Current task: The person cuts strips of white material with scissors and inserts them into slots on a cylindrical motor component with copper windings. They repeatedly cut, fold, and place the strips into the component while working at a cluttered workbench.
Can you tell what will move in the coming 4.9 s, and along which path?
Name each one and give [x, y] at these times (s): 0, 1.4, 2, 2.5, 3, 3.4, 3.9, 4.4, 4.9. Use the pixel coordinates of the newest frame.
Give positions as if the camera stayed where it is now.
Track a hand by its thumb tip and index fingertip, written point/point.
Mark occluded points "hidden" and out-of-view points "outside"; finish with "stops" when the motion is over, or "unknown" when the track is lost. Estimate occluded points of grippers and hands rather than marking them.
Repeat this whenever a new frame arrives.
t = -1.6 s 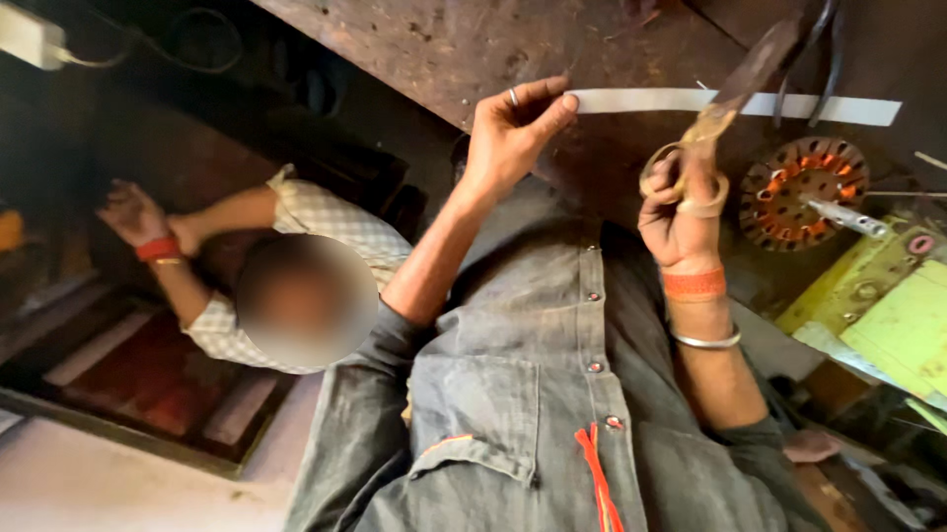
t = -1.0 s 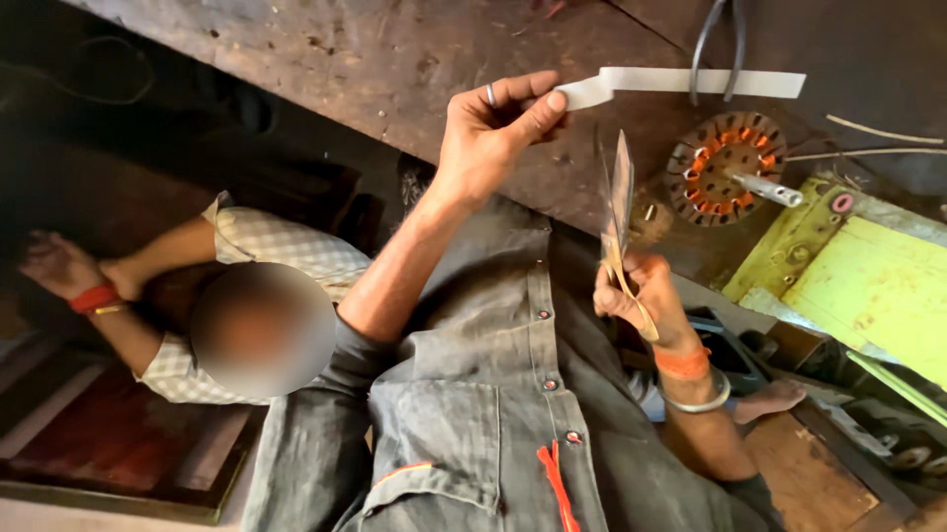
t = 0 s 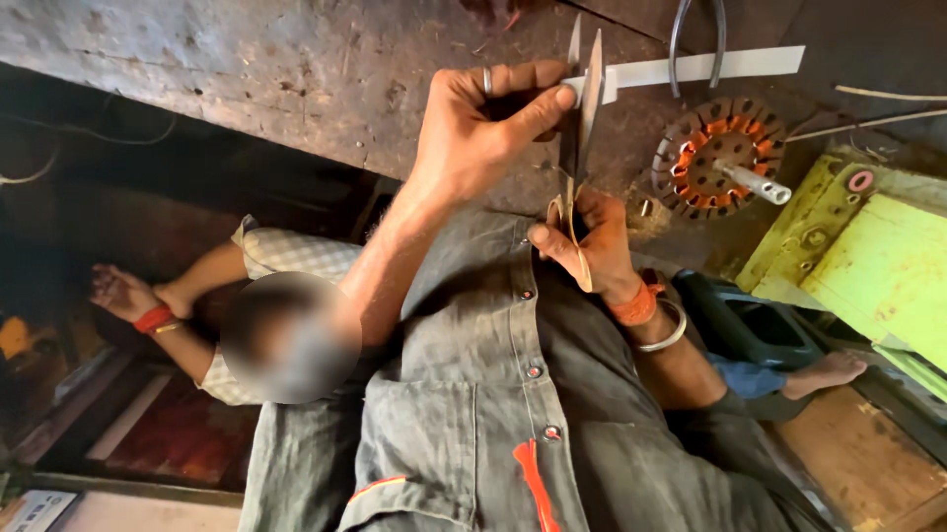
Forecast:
brass-handled scissors: [573, 166] [588, 185] [587, 186] [587, 188] [571, 115] [585, 46] stops
long white strip: [687, 68] [686, 73] [669, 81] [661, 81] [633, 68] stops
small white strip piece: hidden hidden hidden hidden [504, 142] [477, 175] [518, 189] [522, 194] [529, 228]
left hand: [563, 95]/[566, 69] [579, 126]/[581, 89] [588, 136]/[577, 95] [596, 132]/[582, 104] [499, 152]/[492, 141] [470, 190]/[462, 153] [499, 195]/[508, 169] [503, 202]/[507, 187] [518, 235]/[516, 217]
right hand: [535, 230]/[552, 226] [545, 260]/[560, 258] [539, 261]/[561, 254] [537, 245]/[561, 249] [545, 167]/[586, 179] [586, 107]/[588, 88] [529, 203]/[532, 186] [535, 201]/[532, 184] [540, 228]/[539, 213]

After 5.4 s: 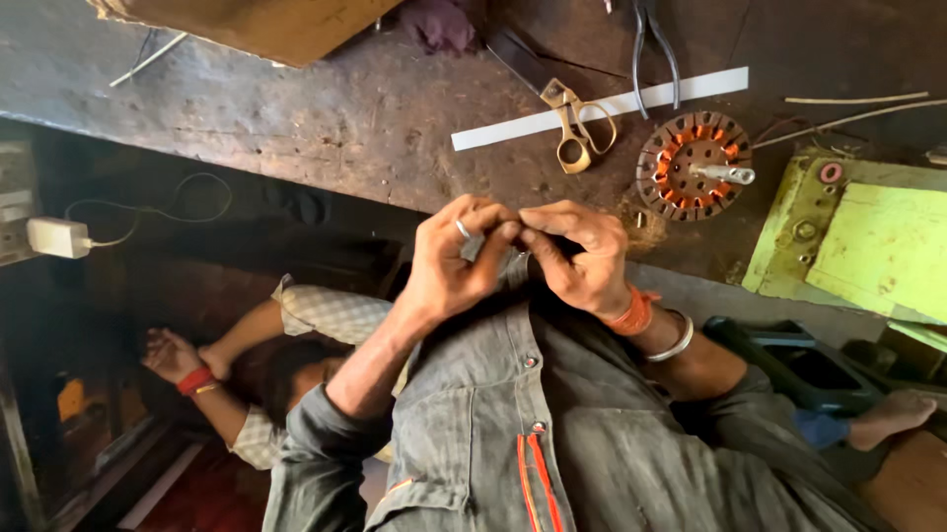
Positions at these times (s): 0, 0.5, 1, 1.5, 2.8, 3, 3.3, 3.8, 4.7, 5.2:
small white strip piece: [519, 225] [535, 208] [525, 221] [520, 196] [531, 224] [531, 224] [549, 207] [743, 180] [646, 169] [612, 191]
copper-wound motor stator with shaft: [694, 166] [694, 166] [694, 166] [694, 166] [694, 166] [694, 166] [694, 166] [694, 166] [537, 178] [518, 178]
left hand: [509, 227]/[513, 219] [531, 220]/[530, 200] [516, 227]/[515, 221] [514, 208]/[514, 194] [521, 234]/[526, 220] [520, 230]/[525, 223] [542, 219]/[540, 203] [583, 170]/[578, 119] [512, 186]/[505, 160] [515, 199]/[520, 163]
right hand: [526, 229]/[525, 215] [546, 207]/[544, 194] [535, 229]/[535, 218] [532, 206]/[529, 192] [542, 233]/[542, 221] [541, 237]/[541, 228] [560, 212]/[562, 197] [749, 189]/[746, 184] [660, 169]/[650, 159] [620, 193]/[622, 178]

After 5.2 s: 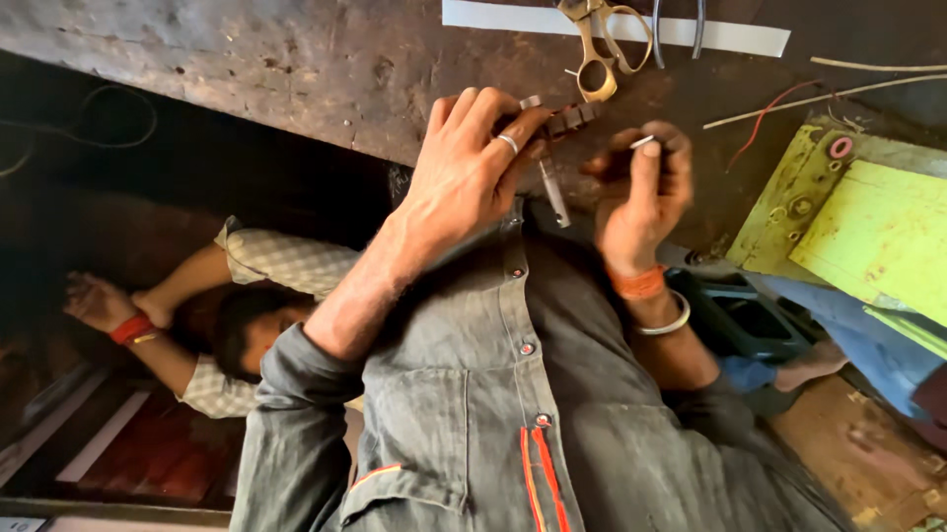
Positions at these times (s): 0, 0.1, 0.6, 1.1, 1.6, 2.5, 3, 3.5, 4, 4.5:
small white strip piece: [642, 142] [669, 127] [637, 107] [625, 110] hidden hidden hidden [625, 166] [642, 149] [615, 171]
copper-wound motor stator with shaft: [542, 126] [541, 123] [560, 103] [572, 86] [601, 117] [562, 119] [625, 111] [632, 143] [598, 116] [594, 60]
left hand: [533, 150]/[545, 106] [545, 149]/[558, 108] [540, 146]/[558, 88] [551, 134]/[563, 92] [553, 157]/[579, 114] [562, 133]/[582, 92] [574, 150]/[604, 110] [573, 170]/[605, 136] [555, 162]/[581, 120] [550, 131]/[563, 84]
right hand: [651, 145]/[656, 126] [668, 139]/[679, 115] [648, 109]/[632, 100] [591, 141]/[609, 105] [580, 157]/[604, 127] [581, 125]/[594, 86] [598, 158]/[607, 124] [584, 184]/[607, 155] [616, 166]/[632, 131] [621, 174]/[622, 164]

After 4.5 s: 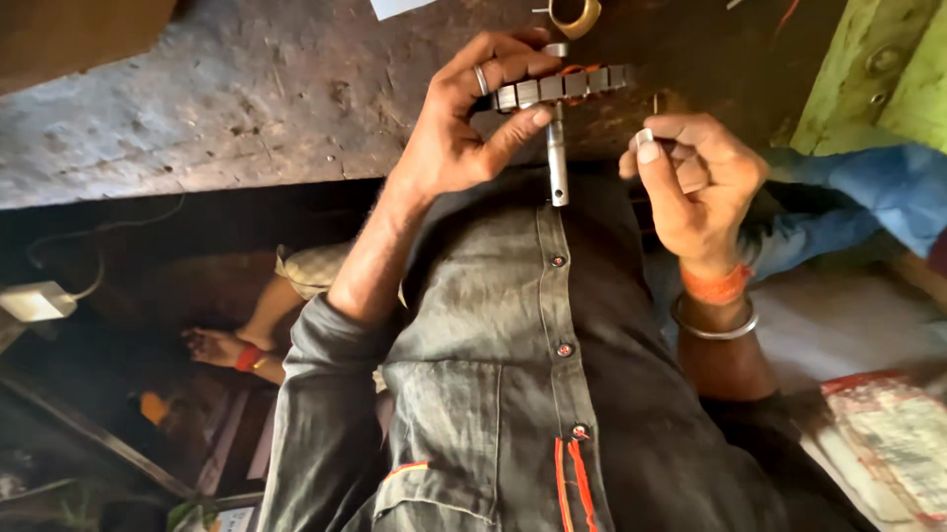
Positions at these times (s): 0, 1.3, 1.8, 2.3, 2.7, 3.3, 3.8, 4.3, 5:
small white strip piece: [644, 139] hidden hidden hidden hidden hidden hidden hidden [660, 120]
copper-wound motor stator with shaft: [559, 87] [550, 68] [551, 88] [553, 99] [555, 107] [551, 106] [556, 103] [559, 94] [560, 92]
left hand: [552, 120]/[552, 62] [561, 104]/[538, 53] [555, 113]/[544, 82] [557, 128]/[551, 81] [558, 141]/[559, 95] [547, 141]/[550, 94] [555, 136]/[557, 93] [560, 122]/[563, 88] [553, 123]/[551, 79]
right hand: [651, 140]/[650, 128] [638, 168]/[626, 171] [575, 116]/[591, 92] [584, 111]/[594, 105] [583, 122]/[591, 115] [584, 125]/[581, 117] [586, 119]/[582, 116] [593, 113]/[582, 103] [660, 149]/[645, 148]

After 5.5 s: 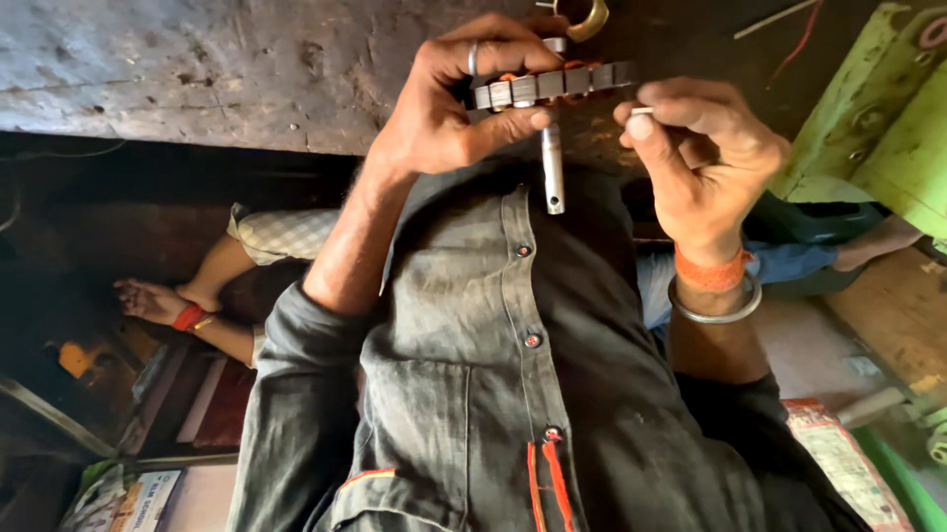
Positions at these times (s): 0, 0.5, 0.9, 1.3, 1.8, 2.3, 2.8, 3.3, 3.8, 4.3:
small white strip piece: [641, 112] [589, 118] [584, 115] [583, 118] [579, 117] [582, 115] [580, 121] [584, 128] [580, 128] [586, 123]
copper-wound motor stator with shaft: [553, 86] [554, 89] [555, 90] [560, 91] [563, 92] [566, 94] [567, 106] [570, 112] stops
left hand: [544, 124]/[551, 67] [547, 126]/[560, 74] [548, 128]/[562, 79] [548, 127]/[568, 78] [554, 131]/[570, 89] [565, 133]/[579, 88] [561, 137]/[581, 92] [566, 140]/[585, 90] [574, 147]/[591, 85] [564, 144]/[591, 88]
right hand: [640, 116]/[654, 112] [597, 118]/[607, 122] [604, 117]/[593, 120] [606, 134]/[584, 122] [610, 138]/[585, 128] [595, 129]/[583, 121] [610, 128]/[586, 126] [600, 134]/[593, 131] [599, 138]/[580, 130] [600, 134]/[594, 128]

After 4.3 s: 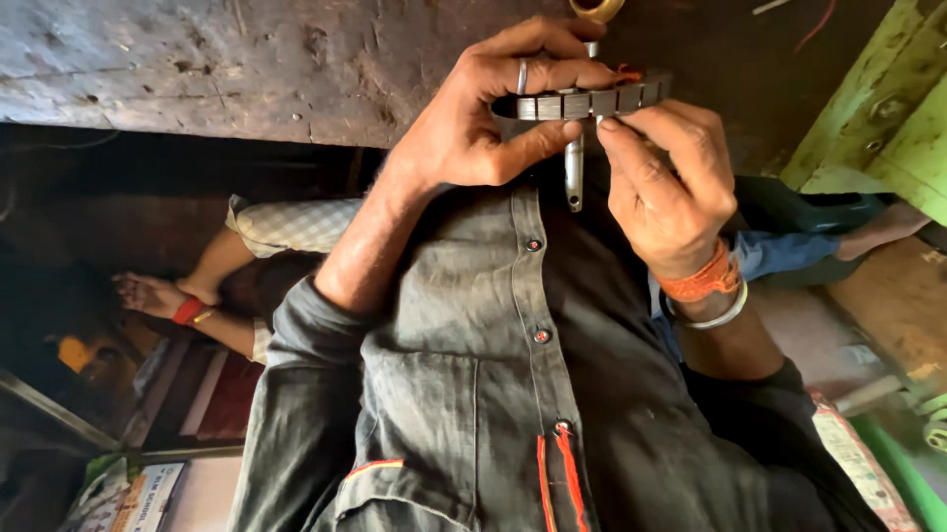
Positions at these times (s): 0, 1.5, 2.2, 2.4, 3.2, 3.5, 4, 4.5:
small white strip piece: [599, 118] [595, 113] [610, 71] [612, 72] [611, 64] [617, 54] [617, 58] hidden
copper-wound motor stator with shaft: [589, 102] [589, 97] [593, 51] [597, 51] [601, 39] [598, 32] [603, 36] [607, 43]
left hand: [576, 139]/[606, 82] [568, 127]/[599, 86] [585, 79]/[595, 15] [584, 75]/[609, 26] [578, 68]/[603, 6] [589, 60]/outside [576, 71]/outside [579, 74]/[614, 7]
right hand: [613, 129]/[608, 122] [615, 123]/[597, 120] [634, 96]/[618, 81] [639, 97]/[615, 80] [617, 98]/[614, 84] [641, 82]/[621, 69] stops

